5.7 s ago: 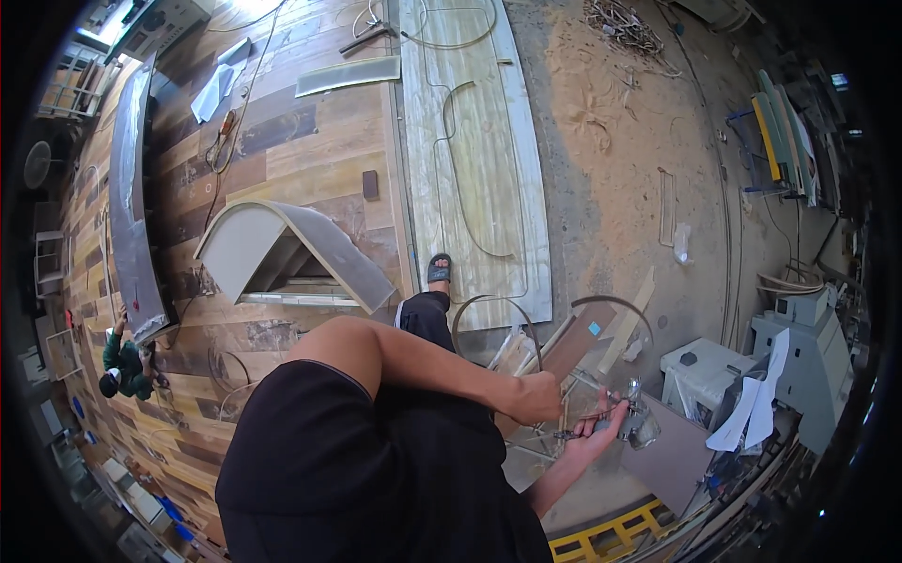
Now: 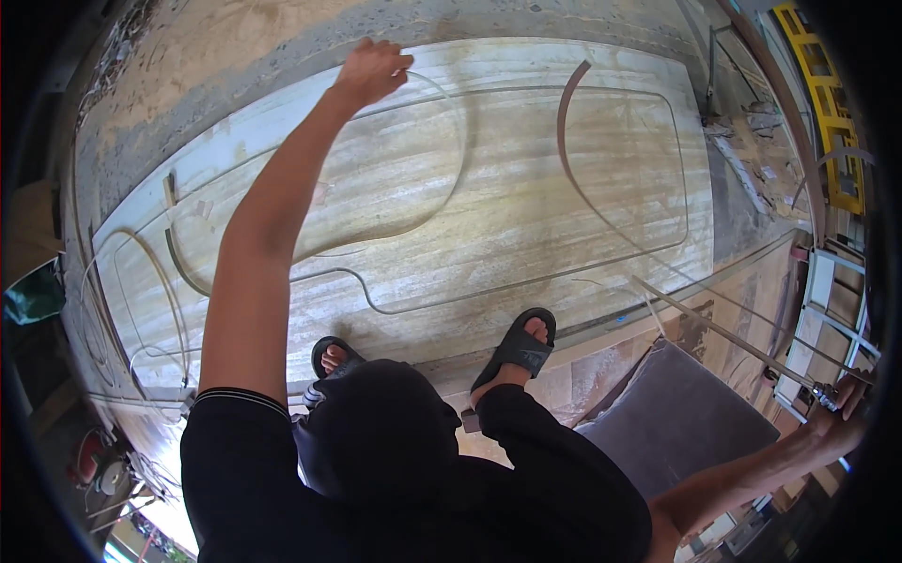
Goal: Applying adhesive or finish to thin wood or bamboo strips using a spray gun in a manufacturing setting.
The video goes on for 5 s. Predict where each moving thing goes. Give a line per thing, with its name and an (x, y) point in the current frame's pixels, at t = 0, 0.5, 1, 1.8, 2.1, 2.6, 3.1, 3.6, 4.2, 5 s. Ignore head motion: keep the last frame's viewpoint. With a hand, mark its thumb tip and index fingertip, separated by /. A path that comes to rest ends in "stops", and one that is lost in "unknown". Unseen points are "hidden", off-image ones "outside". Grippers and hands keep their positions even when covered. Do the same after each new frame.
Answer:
metal spray gun with cup and hose: hidden hidden (839, 380) (829, 297) (815, 291) (792, 325) (684, 308) (684, 295) (681, 300) (667, 294)
curled brown wood strip: hidden hidden (660, 260) (725, 257) (673, 276) (709, 236) (697, 198) (676, 175) (682, 189) (689, 198)
curved pale wood strip: (381, 234) (339, 243) (365, 221) stops
left hand: (405, 76)/(405, 70) (265, 123)/(260, 122) (267, 122)/(265, 113) (521, 76)/(524, 83) (521, 101)/(518, 108) (561, 147)/(561, 140) (561, 204)/(555, 202) (600, 169)/(601, 151) (601, 158)/(565, 156) (564, 122)/(552, 126)

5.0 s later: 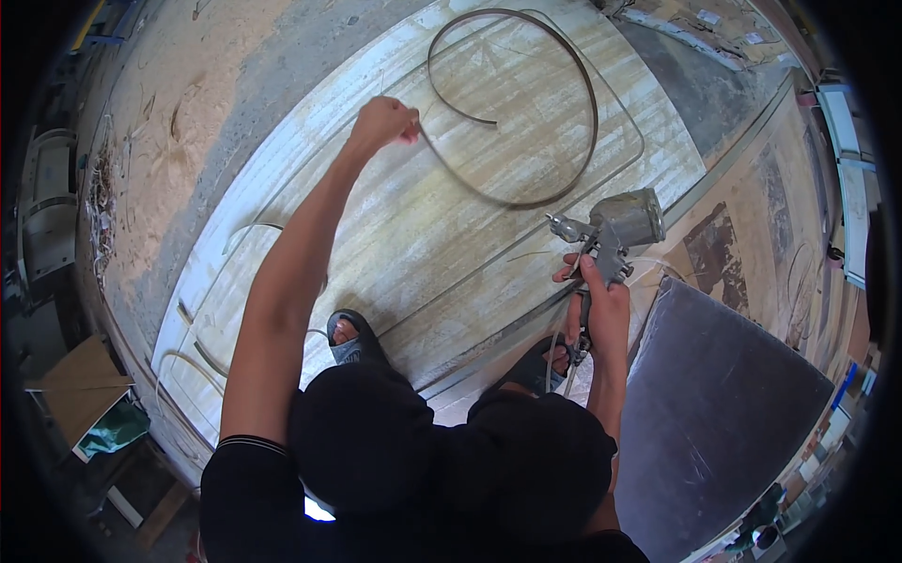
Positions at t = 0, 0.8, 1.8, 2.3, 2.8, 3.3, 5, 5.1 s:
metal spray gun with cup and hose: (607, 238) (575, 251) (554, 235) (598, 244) (667, 162) (650, 2) (706, 206) (704, 206)
curled brown wood strip: (593, 106) (603, 107) (597, 95) (595, 70) (628, 62) (760, 116) (505, 177) (486, 165)
left hand: (418, 114)/(413, 123) (440, 220)/(448, 222) (439, 235)/(437, 233) (433, 187)/(418, 184) (466, 126)/(455, 129) (376, 4)/outside (486, 166)/(447, 152) (484, 170)/(446, 155)
right hand: (592, 257)/(569, 262) (554, 277)/(540, 285) (532, 262)/(520, 270) (564, 265)/(549, 271) (634, 176)/(622, 174) (612, 9)/outside (706, 185)/(691, 177) (703, 186)/(688, 178)

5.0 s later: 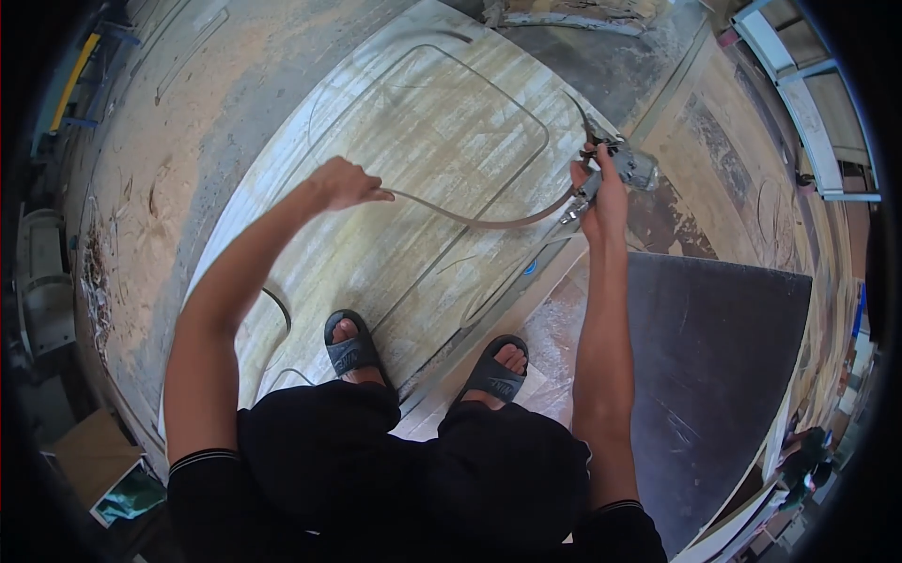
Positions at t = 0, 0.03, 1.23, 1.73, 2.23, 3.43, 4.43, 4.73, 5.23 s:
metal spray gun with cup and hose: (615, 166) (613, 167) (625, 182) (596, 202) (585, 176) (588, 153) (592, 189) (602, 194) (606, 200)
curled brown wood strip: (388, 193) (369, 187) (307, 200) (318, 166) (367, 217) (319, 163) (315, 128) stops
left hand: (393, 192)/(364, 189) (393, 196)/(364, 192) (419, 190)/(415, 200) (415, 169)/(406, 180) (402, 178)/(397, 181) (428, 180)/(415, 180) (409, 161)/(401, 159) stops
right hand: (607, 146)/(591, 145) (605, 148)/(590, 146) (612, 169)/(598, 174) (573, 224)/(565, 227) (561, 192)/(554, 211) (563, 171)/(559, 177) (567, 209)/(565, 227) (574, 211)/(579, 233) (576, 217)/(585, 242)

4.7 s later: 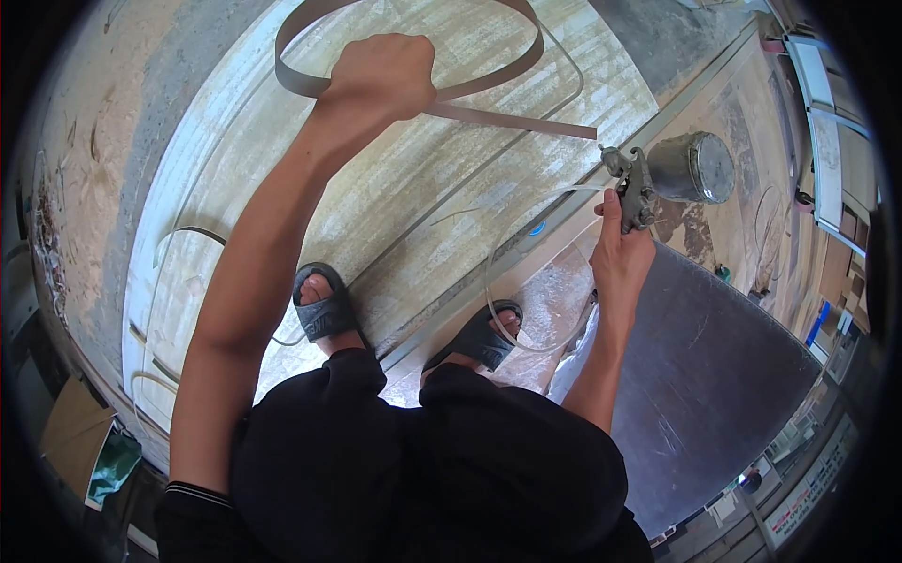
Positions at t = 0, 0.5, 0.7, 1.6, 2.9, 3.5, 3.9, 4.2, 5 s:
metal spray gun with cup and hose: (645, 179) (648, 187) (649, 187) (651, 195) (652, 196) (648, 194) (646, 197) (639, 193) (619, 192)
right hand: (613, 191)/(607, 211) (614, 199)/(610, 221) (616, 200)/(610, 223) (617, 208)/(600, 229) (620, 210)/(610, 237) (615, 208)/(603, 236) (610, 210)/(595, 240) (606, 210)/(592, 239) (589, 210)/(574, 245)

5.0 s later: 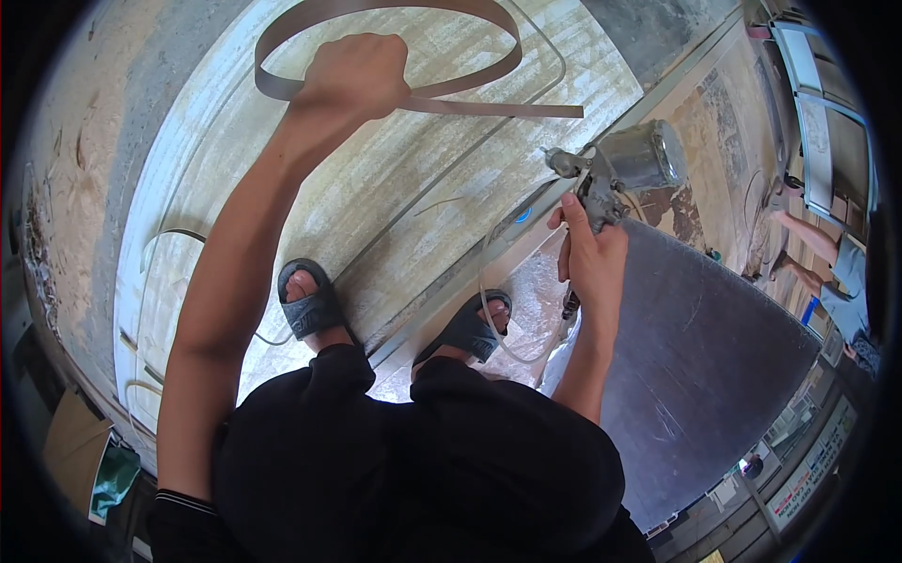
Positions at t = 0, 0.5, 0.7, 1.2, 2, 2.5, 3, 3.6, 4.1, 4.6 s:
metal spray gun with cup and hose: (606, 175) (606, 172) (608, 172) (579, 168) (633, 181) (619, 177) (652, 190) (655, 185) (650, 189) (629, 173)
curled brown wood strip: (265, 42) (264, 55) (272, 53) (271, 62) (274, 75) (273, 77) (295, 107) (288, 140) (324, 165) (298, 165)
left hand: (388, 81)/(376, 79) (390, 88)/(367, 88) (389, 88)/(372, 85) (384, 93)/(368, 89) (380, 99)/(366, 92) (383, 98)/(361, 98) (377, 112)/(361, 111) (386, 125)/(373, 127) (432, 102)/(433, 103) (441, 88)/(441, 85)
right hand: (576, 193)/(561, 229) (565, 195)/(555, 229) (574, 195)/(563, 227) (544, 198)/(535, 230) (593, 198)/(583, 228) (584, 197)/(580, 223) (613, 200)/(600, 209) (620, 193)/(589, 192) (615, 196)/(585, 200) (597, 188)/(570, 192)

